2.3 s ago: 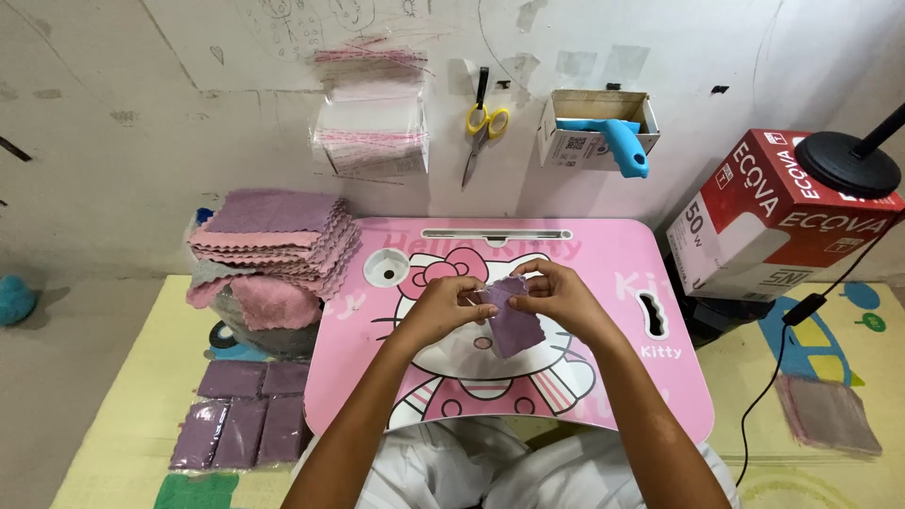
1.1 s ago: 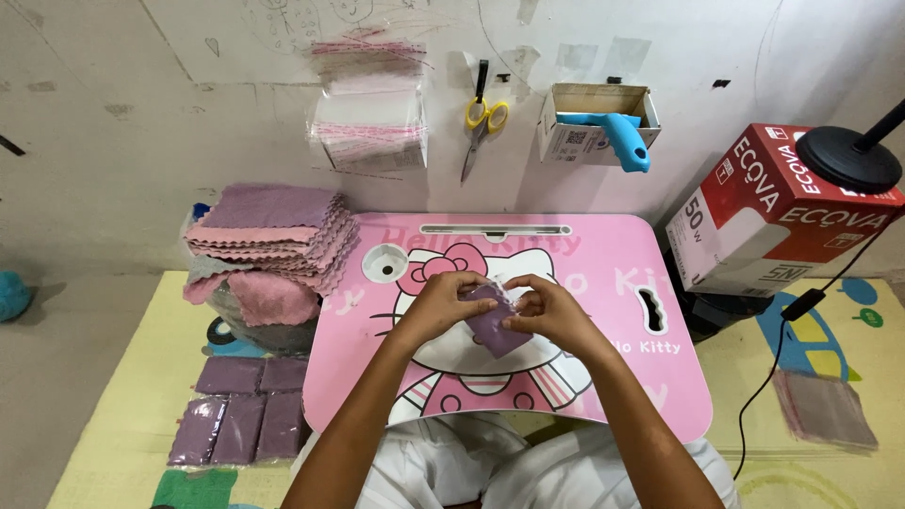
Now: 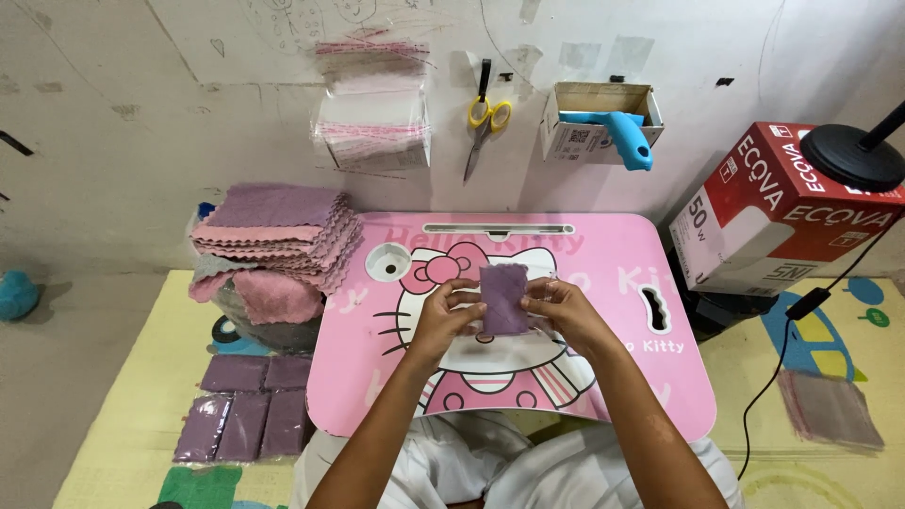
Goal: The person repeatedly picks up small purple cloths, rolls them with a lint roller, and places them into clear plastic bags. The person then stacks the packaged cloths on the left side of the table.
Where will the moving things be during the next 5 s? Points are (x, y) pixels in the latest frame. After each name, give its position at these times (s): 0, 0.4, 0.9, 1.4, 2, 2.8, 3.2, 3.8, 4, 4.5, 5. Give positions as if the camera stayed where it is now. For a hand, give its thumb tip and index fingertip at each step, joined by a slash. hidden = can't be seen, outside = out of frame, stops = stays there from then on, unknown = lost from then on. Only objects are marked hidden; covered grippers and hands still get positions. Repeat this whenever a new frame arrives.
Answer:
purple cloth in clear plastic bag: (503, 300) (498, 301) (491, 297) (490, 287) (507, 308) (503, 309) (507, 310) (508, 308) (507, 306) (501, 307) (508, 271)
left hand: (485, 308)/(476, 284) (499, 312)/(490, 287) (495, 307)/(484, 281) (495, 294)/(472, 276) (485, 293)/(482, 288) (472, 284)/(468, 278) (469, 286)/(470, 278) (482, 290)/(487, 271) (482, 311)/(484, 274) (484, 312)/(484, 258) (531, 317)/(523, 285)
right hand: (520, 303)/(519, 290) (519, 310)/(529, 280) (529, 306)/(540, 266) (530, 289)/(529, 280) (541, 291)/(542, 270) (540, 292)/(532, 270) (543, 291)/(537, 279) (545, 299)/(539, 291) (547, 289)/(542, 272) (534, 315)/(531, 284) (535, 290)/(540, 259)

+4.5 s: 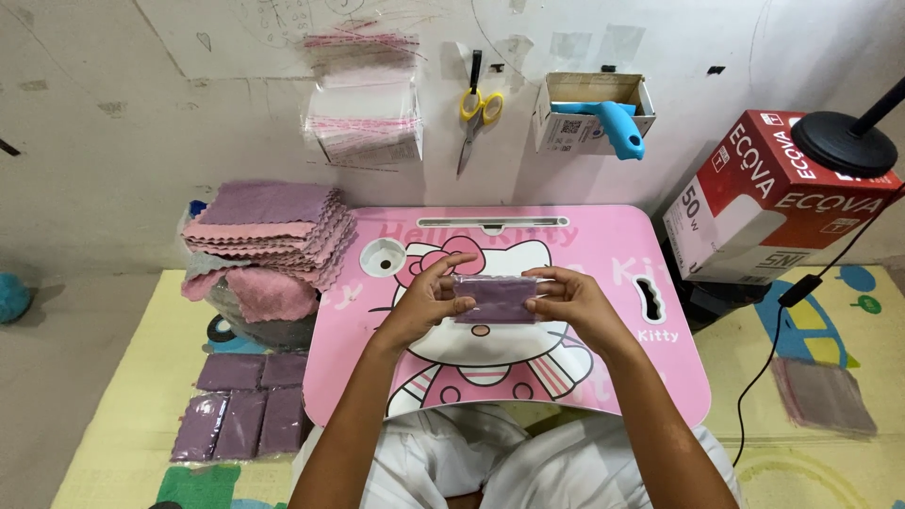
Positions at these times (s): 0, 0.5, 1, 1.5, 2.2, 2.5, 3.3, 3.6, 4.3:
purple cloth in clear plastic bag: (495, 300) (501, 264) (506, 267) (468, 298) (195, 384) (202, 382) (192, 382) (223, 379) (223, 379)
left hand: (478, 305)/(477, 252) (526, 309)/(517, 278) (491, 285)/(478, 268) (440, 306)/(433, 296) (156, 410)/(156, 400) (162, 397)/(166, 387) (164, 371)/(163, 366) (153, 296)/(144, 286) (309, 217)/(310, 216)
right hand: (529, 308)/(525, 276) (528, 282)/(533, 252) (537, 278)/(554, 250) (493, 308)/(492, 286) (225, 378)/(239, 354) (234, 376)/(245, 363) (209, 378)/(211, 357) (149, 295)/(149, 262) (330, 202)/(315, 195)

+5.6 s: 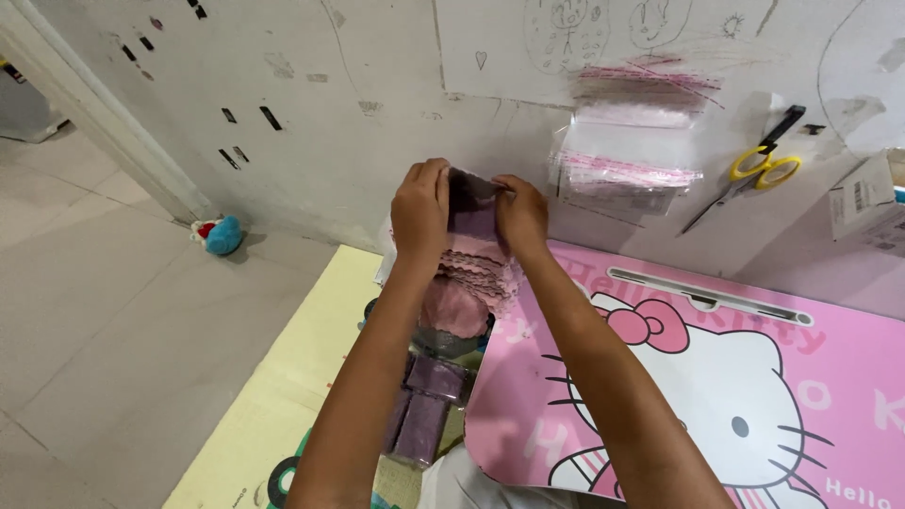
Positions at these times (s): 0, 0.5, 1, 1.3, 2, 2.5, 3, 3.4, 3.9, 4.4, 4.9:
purple cloth with grey back: (471, 195) (464, 229) outside outside (822, 475) (852, 492) stops
blue lint roller: (899, 195) (899, 195) (899, 195) (899, 195) (899, 195) (879, 188) outside (708, 423) (702, 404) (706, 418) (680, 381)
left hand: (442, 170)/(447, 170) (419, 198)/(428, 196) (665, 426)/(658, 375) (742, 466)/(745, 439) (677, 398)/(675, 365) (679, 392)/(672, 360) (668, 393)/(666, 359) (655, 378)/(664, 358) (650, 372)/(660, 343) (659, 379)/(651, 348) (617, 350)/(634, 330)
right hand: (502, 193)/(493, 180) (509, 222)/(503, 211) (804, 413)/(795, 406) (846, 424)/(838, 415) (738, 332)/(748, 307) outside outside outside/(778, 465) (763, 486)/(756, 437) (780, 507)/(770, 457) (759, 457)/(736, 409)

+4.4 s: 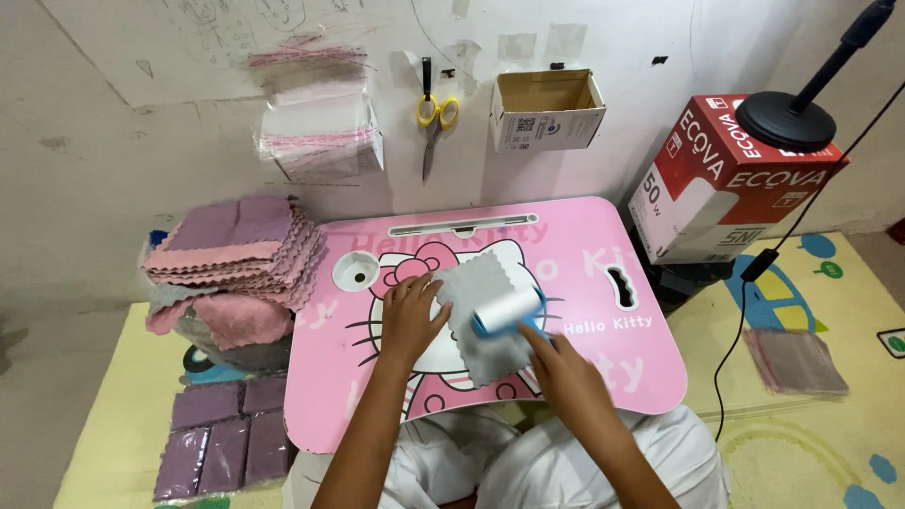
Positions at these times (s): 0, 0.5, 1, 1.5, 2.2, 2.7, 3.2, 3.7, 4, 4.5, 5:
blue lint roller: (513, 320) (485, 301) (479, 311) (495, 339) (507, 376) (483, 276) (530, 370) (473, 304) (458, 289) (515, 403) (460, 275)
left hand: (450, 304)/(440, 282) (413, 295)/(421, 272) (422, 291)/(426, 272) (419, 294)/(425, 277) (441, 301)/(433, 276) (423, 295)/(427, 274) (444, 303)/(436, 282) (412, 291)/(416, 271) (406, 292)/(411, 271) (440, 300)/(432, 280) (408, 297)/(416, 274)
right hand: (535, 358)/(523, 327) (511, 330)/(490, 302) (516, 373)/(481, 320) (517, 397)/(499, 353) (517, 435)/(511, 384) (488, 308)/(485, 277) (546, 427)/(535, 383) (505, 343)/(480, 309) (475, 328)/(461, 295) (538, 462)/(523, 418) (471, 306)/(464, 280)

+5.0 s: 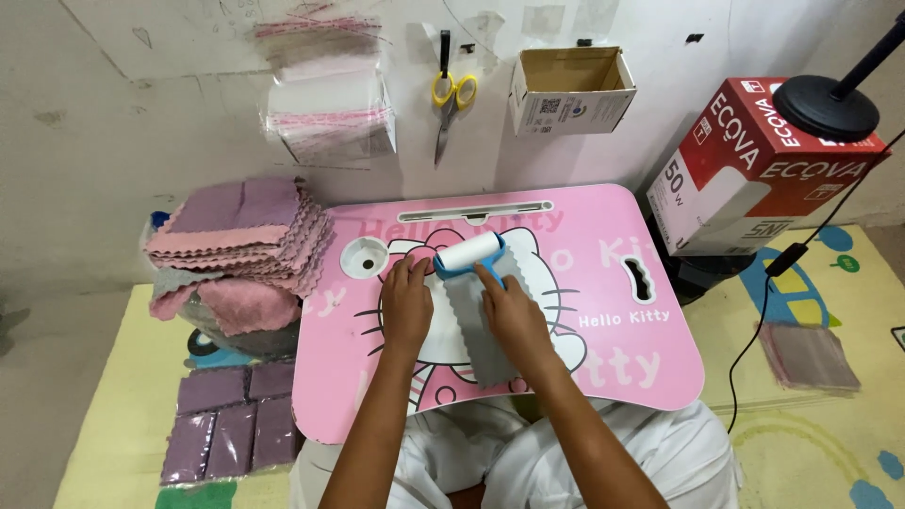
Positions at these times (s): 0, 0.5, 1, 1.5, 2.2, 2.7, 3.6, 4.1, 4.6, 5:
purple cloth with grey back: (485, 317) (485, 317) (485, 317) (485, 317) (497, 316) (491, 295) (503, 320) (505, 323) (505, 316) (500, 306)
blue lint roller: (474, 262) (595, 80) (577, 67) (590, 95) stops
left hand: (418, 283)/(427, 260) (450, 284)/(443, 260) (451, 284)/(442, 262) (451, 282)/(441, 263) (436, 268)/(434, 264) (433, 245)/(432, 243) (467, 358)/(465, 355) (471, 359)/(468, 361) (446, 347)/(457, 344) (436, 289)/(455, 276)
right hand: (486, 294)/(479, 267) (601, 150)/(617, 98) (599, 81)/(599, 55) (606, 40)/(597, 66) (508, 253)/(503, 243) (514, 230)/(509, 222) (560, 341)/(555, 336) (561, 340)/(556, 335) (552, 360)/(547, 357) (494, 365)/(489, 358)

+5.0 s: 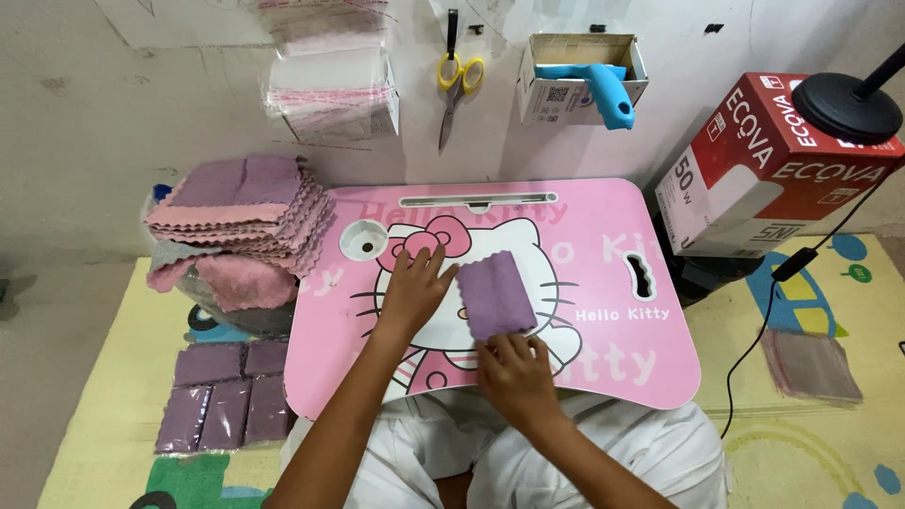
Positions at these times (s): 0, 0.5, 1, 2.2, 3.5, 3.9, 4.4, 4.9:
blue lint roller: (598, 82) (598, 82) (593, 81) (507, 292) (530, 338) (492, 266) (524, 336) (497, 268)
left hand: (433, 275)/(452, 263) (462, 301)/(458, 267) (468, 313)/(463, 275) (479, 339)/(463, 265) (483, 346)/(461, 267) (443, 282)/(442, 249) (465, 301)/(460, 267) (436, 286)/(448, 260)
right hand: (485, 354)/(481, 347) (526, 282)/(552, 260) (576, 55)/(607, 56) (521, 335)/(515, 302) (548, 390)/(537, 351) (507, 302)/(497, 276) (537, 391)/(531, 349) (502, 310)/(498, 277)

